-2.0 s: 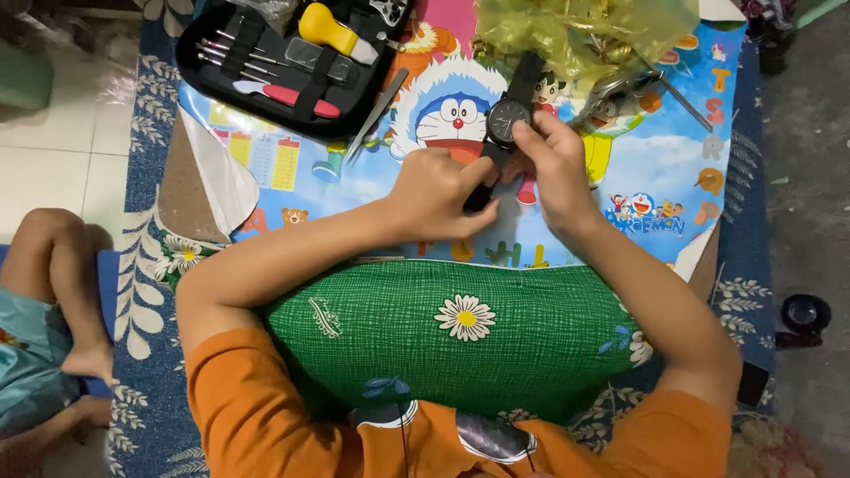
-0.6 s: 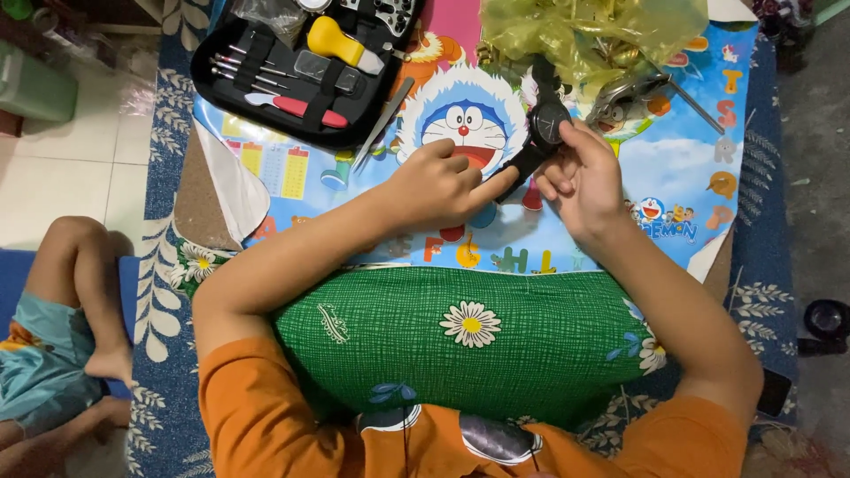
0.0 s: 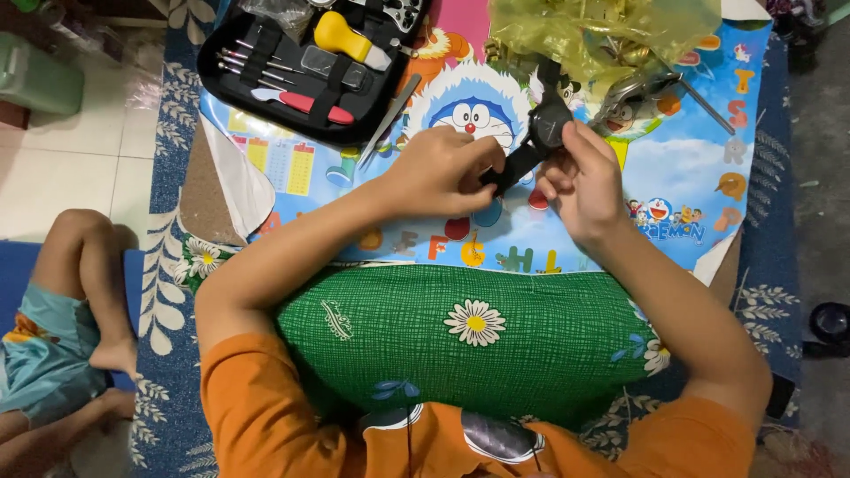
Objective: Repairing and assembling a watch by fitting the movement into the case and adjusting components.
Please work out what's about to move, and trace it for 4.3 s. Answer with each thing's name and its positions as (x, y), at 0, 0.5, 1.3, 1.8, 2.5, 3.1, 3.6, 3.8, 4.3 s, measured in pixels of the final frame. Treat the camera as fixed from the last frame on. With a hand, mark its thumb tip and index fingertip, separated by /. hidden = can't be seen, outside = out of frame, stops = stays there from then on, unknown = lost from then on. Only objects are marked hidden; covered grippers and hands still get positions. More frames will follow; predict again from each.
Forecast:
black wristwatch: (550, 126) (575, 129) (551, 127) (530, 143) (523, 148) stops
left hand: (491, 188)/(492, 173) (510, 198)/(537, 166) (518, 197)/(513, 174) (501, 156)/(499, 149) (501, 156)/(502, 146) (496, 147)/(499, 141) (494, 147)/(494, 151) (496, 148)/(497, 142) (495, 153)/(499, 144)
right hand: (572, 125)/(545, 126) (606, 122)/(568, 133) (576, 120)/(543, 124) (544, 135)/(527, 137) (535, 143)/(519, 145) stops

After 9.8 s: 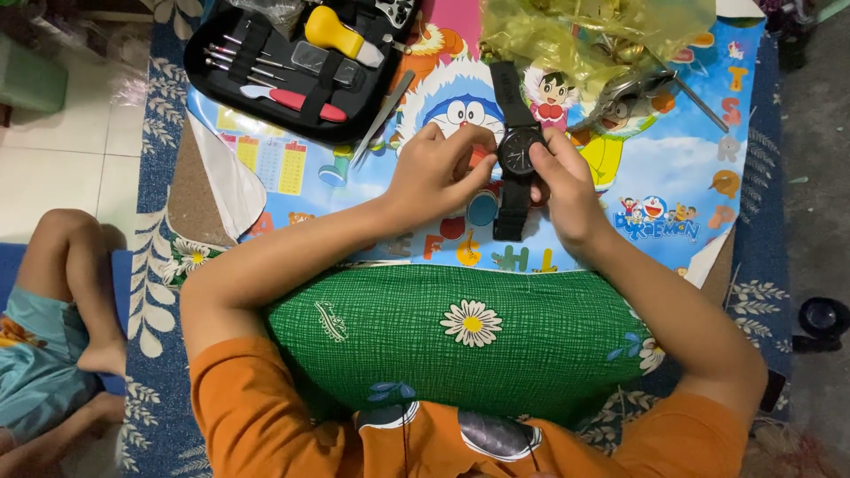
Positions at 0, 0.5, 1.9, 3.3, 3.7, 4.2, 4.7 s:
left hand: (492, 159)/(493, 146) (492, 160)/(489, 156) (489, 153)/(488, 154) (490, 150)/(489, 152) (488, 155)/(487, 158) (489, 161)/(492, 168) (489, 165)/(493, 161)

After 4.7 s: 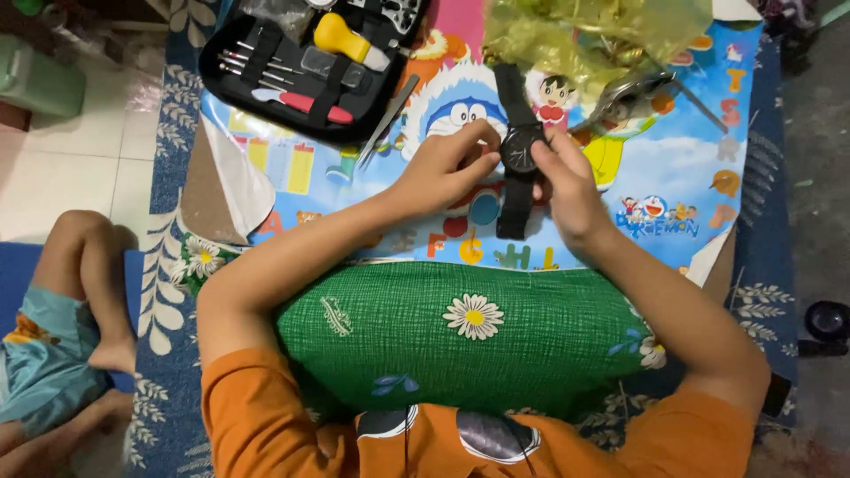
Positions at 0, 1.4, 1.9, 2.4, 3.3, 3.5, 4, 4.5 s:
black wristwatch: (523, 150) (520, 148) (521, 151) (520, 153) (522, 160) (530, 156) (543, 190) (533, 191)
left hand: (492, 156)/(496, 153) (489, 152)/(489, 152) (487, 161)/(492, 150) (486, 158)/(492, 151) (510, 223)/(492, 206) (501, 208)/(494, 195) (492, 169)/(503, 176) (505, 182)/(516, 200)
right hand: (538, 141)/(522, 143) (539, 149)/(523, 141) (540, 151)/(520, 140) (538, 150)/(522, 142) (540, 177)/(528, 143) (553, 167)/(536, 143) (600, 119)/(592, 116) (593, 191)/(532, 159)

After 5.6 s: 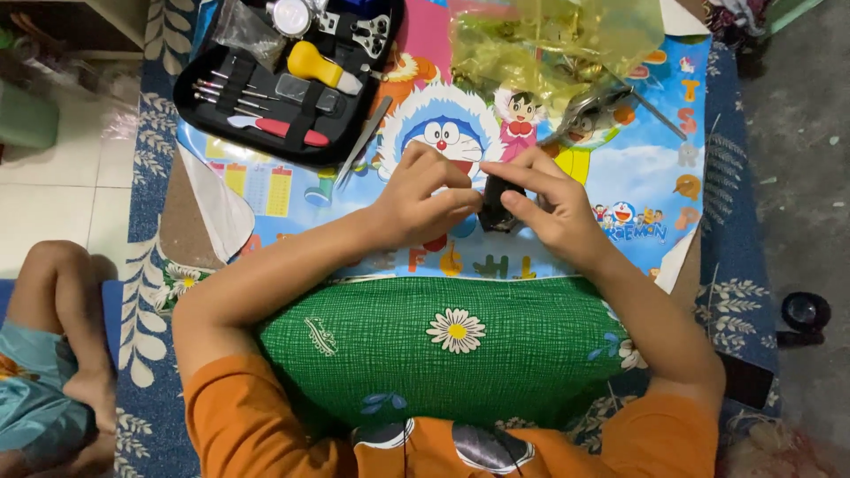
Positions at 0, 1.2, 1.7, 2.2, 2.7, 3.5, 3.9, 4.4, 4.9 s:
left hand: (483, 201)/(484, 196) (480, 182)/(482, 156) (468, 175)/(476, 158) (456, 175)/(414, 161) (437, 200)/(447, 163) (457, 222)/(458, 188) (464, 202)/(465, 167) (464, 191)/(476, 157) (468, 203)/(480, 173)
right hand: (506, 199)/(488, 167) (496, 188)/(496, 169) (501, 194)/(485, 181) (516, 188)/(496, 178) (504, 198)/(485, 186) (505, 197)/(481, 188) (509, 192)/(485, 183) (506, 192)/(485, 175) (503, 196)/(491, 166)

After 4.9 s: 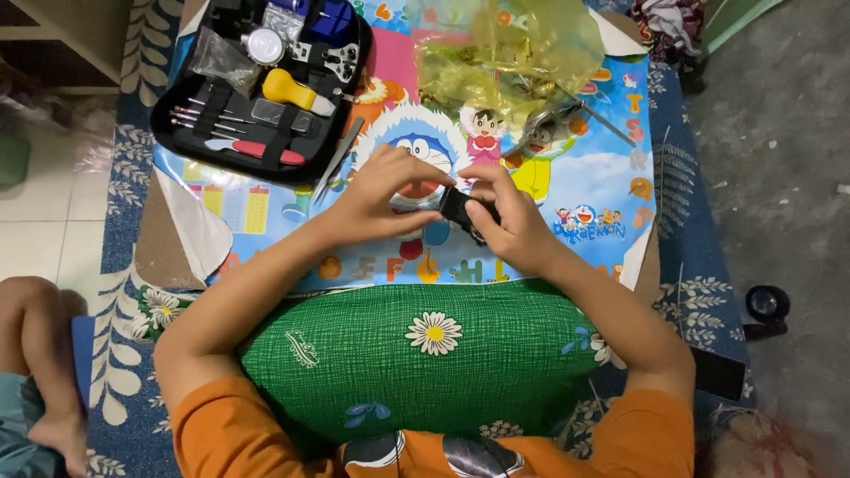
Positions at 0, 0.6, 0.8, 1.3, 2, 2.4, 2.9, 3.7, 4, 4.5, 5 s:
left hand: (442, 212)/(450, 182) (455, 218)/(460, 205) (451, 204)/(456, 201) (449, 204)/(456, 202) (449, 202)/(452, 198) (445, 201)/(448, 207) (449, 210)/(459, 195) (445, 195)/(451, 197) (438, 189)/(445, 192) (438, 187)/(444, 185) (444, 187)/(451, 180)
right hand: (475, 204)/(461, 176) (478, 210)/(476, 160) (474, 206)/(471, 177) (470, 208)/(457, 198) (453, 225)/(451, 190) (455, 229)/(460, 195) (463, 229)/(467, 190) (460, 234)/(461, 198) (463, 228)/(463, 189) (461, 216)/(464, 184) (463, 202)/(464, 191)

